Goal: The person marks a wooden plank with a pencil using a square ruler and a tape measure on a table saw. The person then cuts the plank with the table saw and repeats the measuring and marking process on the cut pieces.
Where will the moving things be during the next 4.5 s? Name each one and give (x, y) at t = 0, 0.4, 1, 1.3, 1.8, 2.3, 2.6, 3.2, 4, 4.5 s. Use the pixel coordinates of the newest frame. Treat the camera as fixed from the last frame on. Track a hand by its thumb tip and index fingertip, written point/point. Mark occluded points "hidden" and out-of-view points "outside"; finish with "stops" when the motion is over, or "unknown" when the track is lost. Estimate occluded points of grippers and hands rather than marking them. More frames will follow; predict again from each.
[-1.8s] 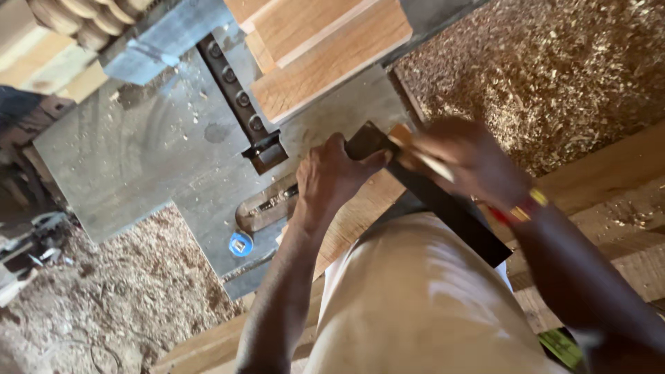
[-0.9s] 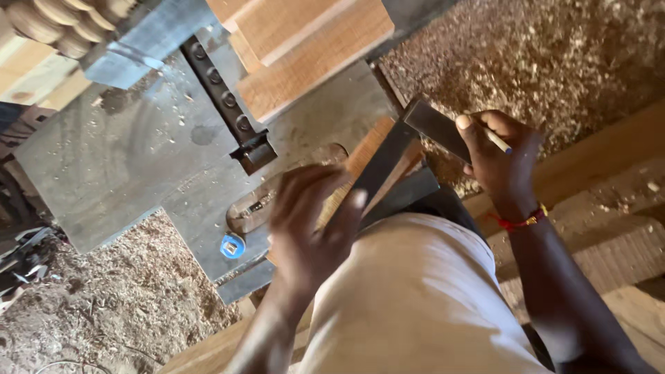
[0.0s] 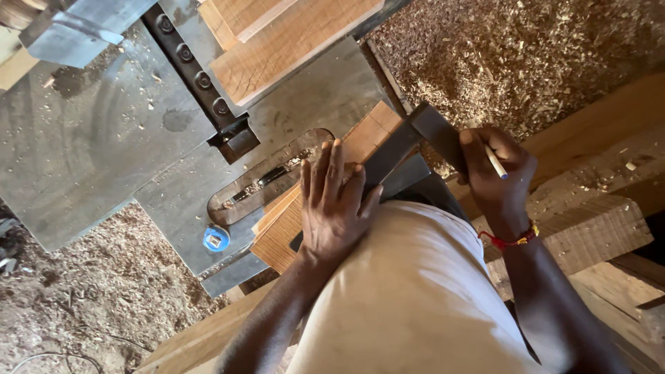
black metal try square: (395, 149) (388, 158) (390, 156) (385, 161) (391, 153) (387, 141) (375, 131) stops
white pen with blue end: (494, 160) (452, 137) (443, 109) (412, 145) (460, 98) (506, 136) (491, 128) (456, 138) (442, 119) (465, 96)
short wooden plank: (335, 187) (338, 185) (347, 182) (346, 181) (344, 183) stops
left hand: (378, 189)/(358, 167) (379, 186)/(359, 165) (381, 183)/(364, 163) (379, 183)/(366, 164) (381, 185)/(363, 164) (369, 175)/(352, 154) (352, 153)/(347, 137) (351, 150)/(347, 142) (345, 153)/(348, 140) (351, 151)/(348, 139)
right hand: (464, 132)/(461, 136) (423, 138)/(423, 128) (406, 132)/(410, 123) (392, 151)/(394, 144) (416, 113)/(420, 109) (463, 127)/(463, 118) (451, 120)/(451, 111) (425, 133)/(429, 127) (406, 130)/(409, 126) (440, 99)/(434, 84)

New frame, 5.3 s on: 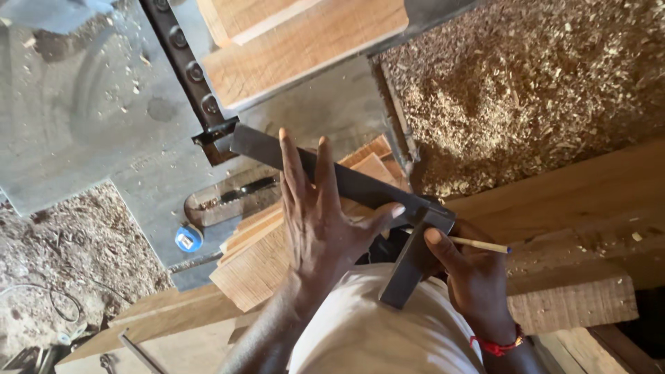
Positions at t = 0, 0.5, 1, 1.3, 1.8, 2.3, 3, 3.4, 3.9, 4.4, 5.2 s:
black metal try square: (364, 189) (358, 183) (353, 181) (354, 182) (371, 173) (383, 204) (379, 211) (379, 213) (380, 218) (341, 99) (296, 117)
white pen with blue end: (478, 244) (491, 228) (450, 193) (425, 180) (476, 227) (578, 299) (451, 210) (444, 205) (435, 154) (635, 263) outside
short wooden plank: (255, 14) (255, 14) (255, 14) (255, 14) (255, 14) (255, 14) (255, 14) (255, 14) (255, 14) (255, 14) outside
left hand: (398, 214)/(320, 141) (399, 208)/(322, 137) (398, 204)/(323, 138) (394, 200)/(322, 138) (418, 229)/(325, 163) (337, 150)/(329, 137) (384, 173)/(342, 113) (386, 174)/(342, 115) (383, 170)/(342, 117) (287, 112)/(268, 117) (197, 168)/(190, 171)
right hand: (434, 232)/(427, 233) (447, 197)/(442, 178) (408, 197)/(405, 185) (387, 189)/(382, 173) (438, 218)/(443, 201) (547, 260)/(553, 244) (423, 191)/(419, 177) (411, 190)/(414, 175) (403, 173)/(403, 175) (600, 218)/(585, 211) outside

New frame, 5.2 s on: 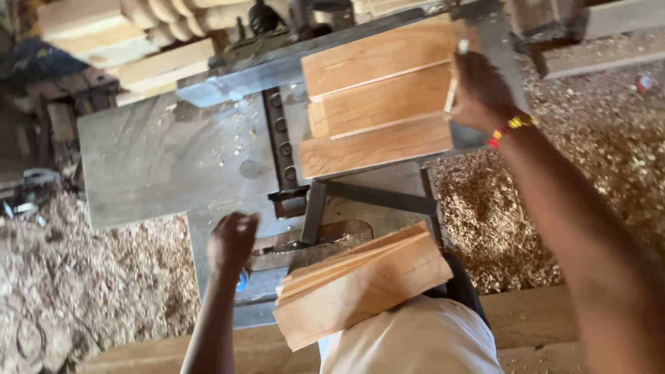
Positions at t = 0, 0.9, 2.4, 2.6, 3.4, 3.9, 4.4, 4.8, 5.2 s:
black metal try square: (355, 193) (355, 193) (355, 193) (355, 193) (355, 193) (355, 193) (360, 190) (371, 177) (376, 216)
white pen with blue end: (454, 83) (420, 251) (496, 273) (488, 269) (474, 274) (472, 283) (464, 191) (478, 238) (494, 289)
small blue tape measure: (241, 279) (178, 344) (322, 338) (324, 341) (324, 341) (324, 341) (232, 313) (247, 277) (230, 285)
short wooden plank: (387, 101) (333, 328) (354, 308) (353, 309) (352, 307) (352, 306) (360, 307) stops
left hand: (259, 219)/(250, 220) (163, 337)/(187, 319) (333, 313)/(326, 316) (333, 315)/(327, 316) (333, 315)/(328, 317) (334, 317)/(329, 315) (253, 293)/(241, 292) (265, 270)/(246, 267) (298, 210)/(293, 194)
right hand: (444, 119)/(450, 50) (422, 317)/(393, 242) (450, 272)/(443, 263) (441, 267)/(438, 259) (432, 277)/(426, 268) (431, 286)/(428, 279) (442, 197)/(449, 189) (437, 170)/(445, 176) (510, 260)/(512, 274)

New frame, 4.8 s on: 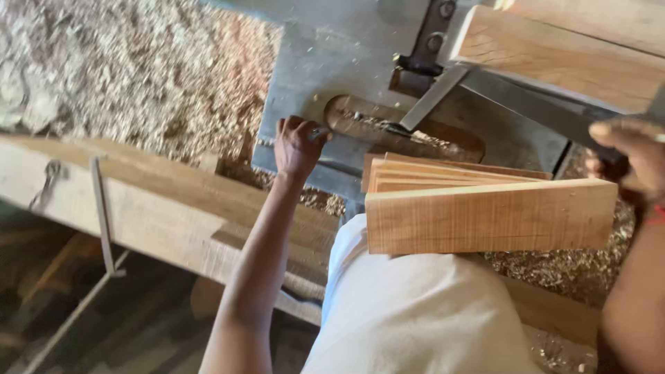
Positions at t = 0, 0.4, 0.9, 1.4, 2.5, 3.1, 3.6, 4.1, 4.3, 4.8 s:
black metal try square: (514, 98) (574, 136) (503, 238) (505, 230) (524, 225) (512, 246) outside (554, 224) (537, 225) (527, 224)
white pen with blue end: (587, 216) (582, 267) (573, 353) (599, 326) (603, 312) (597, 194) outside (626, 318) (612, 320) outside
short wooden plank: (488, 218) (488, 218) (488, 218) (481, 225) (484, 222) (473, 222) outside (507, 223) (482, 214) (481, 213)
left hand: (331, 137)/(314, 124) (463, 82)/(458, 62) (513, 182)/(524, 171) (523, 206)/(531, 154) (539, 205)/(547, 151) (538, 201)/(533, 167) outside (519, 259)/(540, 219) (501, 248)/(519, 214) (500, 246)/(518, 217)
right hand: (587, 129)/(577, 140) (655, 252)/(638, 265) (552, 340)/(559, 314) (577, 301)/(589, 284) (581, 279)/(596, 269) (583, 192)/(596, 186) outside (625, 273)/(600, 270) (616, 279)/(590, 273) outside

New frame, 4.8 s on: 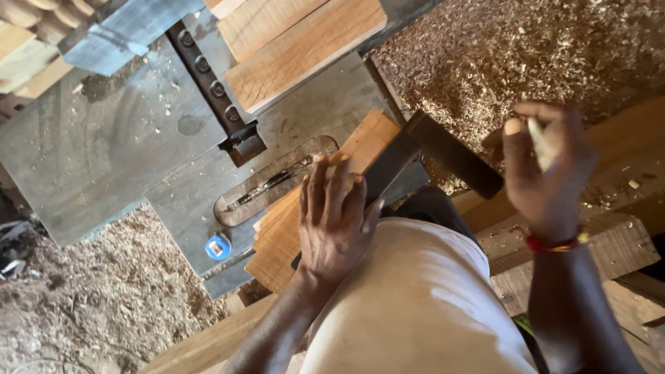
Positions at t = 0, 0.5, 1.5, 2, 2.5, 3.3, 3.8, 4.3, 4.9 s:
black metal try square: (388, 166) (384, 175) (384, 176) (395, 162) (367, 138) (365, 139) (365, 141) (374, 149) (371, 160)
white pen with blue end: (538, 141) (428, 115) (420, 118) (521, 127) (484, 104) (443, 131) (447, 97) (485, 91) (499, 171)
left hand: (377, 205)/(358, 178) (383, 202)/(363, 177) (381, 202)/(362, 176) (377, 196)/(358, 177) (341, 168)/(335, 151) (340, 166)/(336, 155) (339, 167)/(335, 155) (349, 167)/(305, 148) (417, 161)/(312, 128)
right hand: (501, 123)/(496, 114) (395, 141)/(403, 151) (386, 143)/(398, 145) (472, 133)/(472, 129) (443, 112)/(444, 107) (406, 133)/(411, 125) (409, 113)/(413, 111) (450, 119)/(449, 114) (458, 185)/(450, 196)

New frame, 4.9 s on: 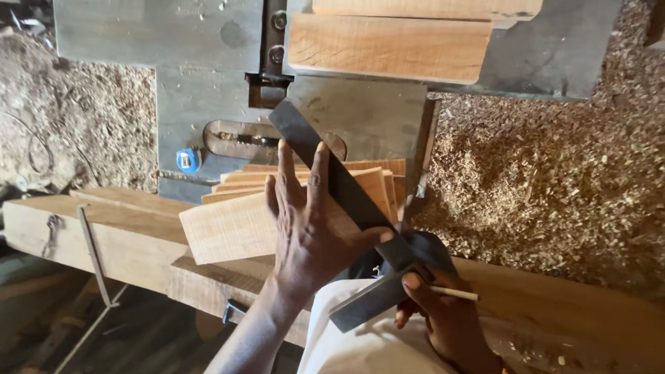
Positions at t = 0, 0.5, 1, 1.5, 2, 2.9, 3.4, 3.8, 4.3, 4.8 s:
black metal try square: (355, 202) (360, 200) (355, 192) (357, 195) (364, 199) (357, 220) (369, 226) stops
white pen with blue end: (452, 292) (465, 279) (416, 221) (420, 218) (463, 268) (416, 282) (421, 257) (425, 254) (419, 250) (429, 214)
short wooden plank: (287, 218) (289, 216) (288, 217) (288, 217) (286, 215) (274, 222) stops
left hand: (387, 238)/(316, 145) (393, 233)/(338, 143) (386, 221)/(339, 142) (390, 222)/(336, 142) (399, 230)/(341, 147) (360, 189)/(334, 138) (380, 186)/(353, 132) (377, 188)/(353, 130) (378, 189)/(348, 133) (378, 190)/(348, 134)
right hand: (410, 277)/(400, 275) (440, 260)/(427, 259) (382, 205)/(384, 193) (381, 198)/(378, 187) (425, 261)/(421, 243) (403, 245)/(410, 232) (406, 223)/(412, 214) (407, 220)/(413, 212) (398, 217)/(408, 208) (390, 202)/(398, 203)

